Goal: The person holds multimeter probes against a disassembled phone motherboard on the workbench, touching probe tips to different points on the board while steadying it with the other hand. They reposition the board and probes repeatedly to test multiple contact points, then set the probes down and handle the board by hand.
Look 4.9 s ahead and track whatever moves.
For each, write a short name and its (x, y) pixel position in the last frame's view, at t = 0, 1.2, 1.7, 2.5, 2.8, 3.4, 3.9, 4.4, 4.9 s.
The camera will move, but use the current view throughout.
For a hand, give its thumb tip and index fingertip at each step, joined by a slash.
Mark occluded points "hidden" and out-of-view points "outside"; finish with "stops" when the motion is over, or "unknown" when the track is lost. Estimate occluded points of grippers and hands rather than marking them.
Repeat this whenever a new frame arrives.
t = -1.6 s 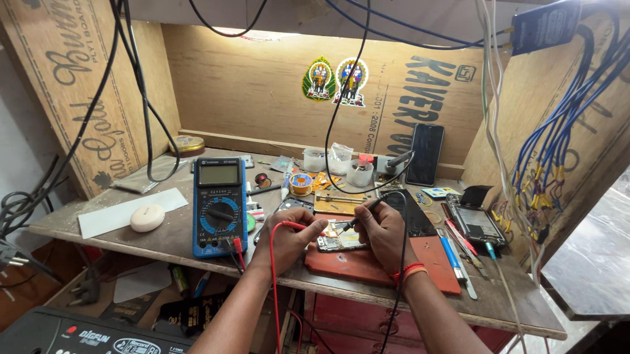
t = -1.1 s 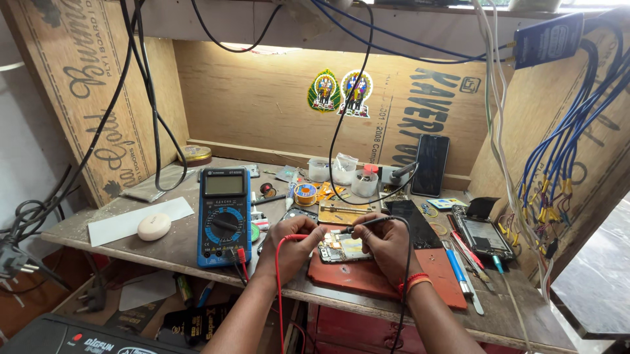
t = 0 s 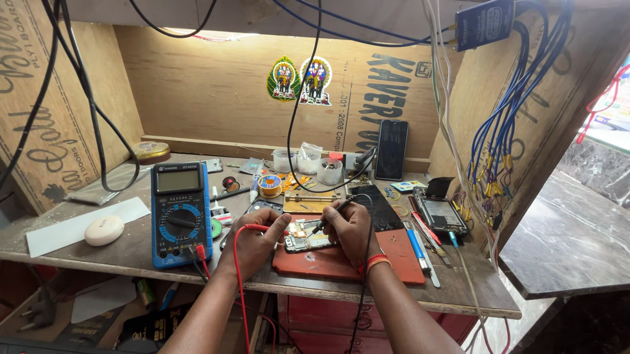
right hand: (326, 207)/(325, 218) (324, 210)/(322, 219) (321, 213)/(321, 221) stops

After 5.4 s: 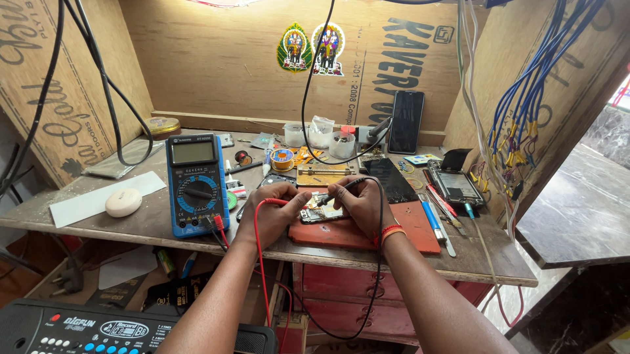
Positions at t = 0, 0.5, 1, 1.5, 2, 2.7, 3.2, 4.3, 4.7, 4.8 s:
right hand: (330, 188)/(331, 195) (329, 190)/(330, 196) (332, 185)/(331, 193) (332, 192)/(331, 184) (343, 185)/(339, 185) (338, 188)/(335, 192) stops

